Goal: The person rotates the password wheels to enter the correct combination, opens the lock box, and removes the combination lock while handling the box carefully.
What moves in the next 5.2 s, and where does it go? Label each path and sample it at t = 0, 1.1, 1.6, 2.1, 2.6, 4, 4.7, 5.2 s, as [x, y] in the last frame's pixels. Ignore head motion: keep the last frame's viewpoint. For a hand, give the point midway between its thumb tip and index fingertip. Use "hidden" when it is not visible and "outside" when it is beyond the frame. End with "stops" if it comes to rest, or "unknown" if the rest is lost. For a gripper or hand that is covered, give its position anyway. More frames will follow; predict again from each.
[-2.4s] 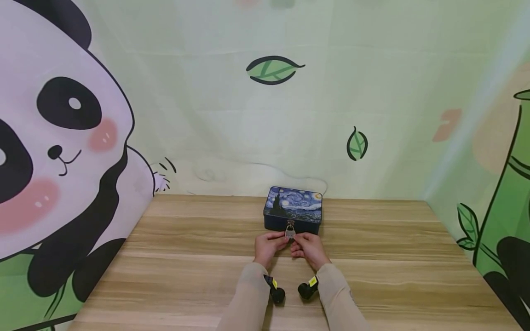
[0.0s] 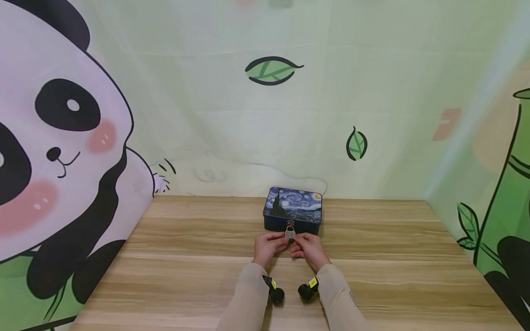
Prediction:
small silver combination padlock: [290, 234] [290, 235] [289, 235] [290, 236] [291, 236] [292, 252] [291, 265] [291, 279]
left hand: [282, 230] [282, 231] [281, 230] [281, 230] [282, 231] [284, 247] [283, 260] [282, 273]
right hand: [288, 232] [290, 227] [289, 230] [290, 230] [290, 231] [292, 243] [291, 257] [291, 268]

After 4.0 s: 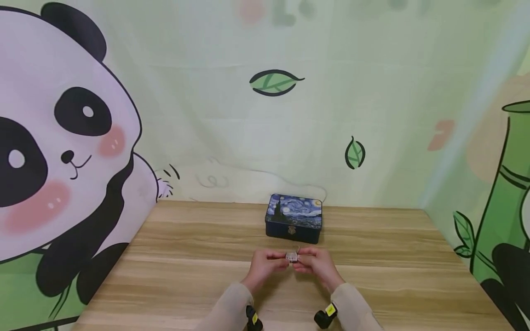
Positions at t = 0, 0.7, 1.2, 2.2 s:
small silver combination padlock: [291, 257] [291, 269] [291, 282] [286, 321]
left hand: [284, 251] [282, 265] [282, 277] [275, 315]
right hand: [292, 248] [291, 261] [290, 272] [286, 309]

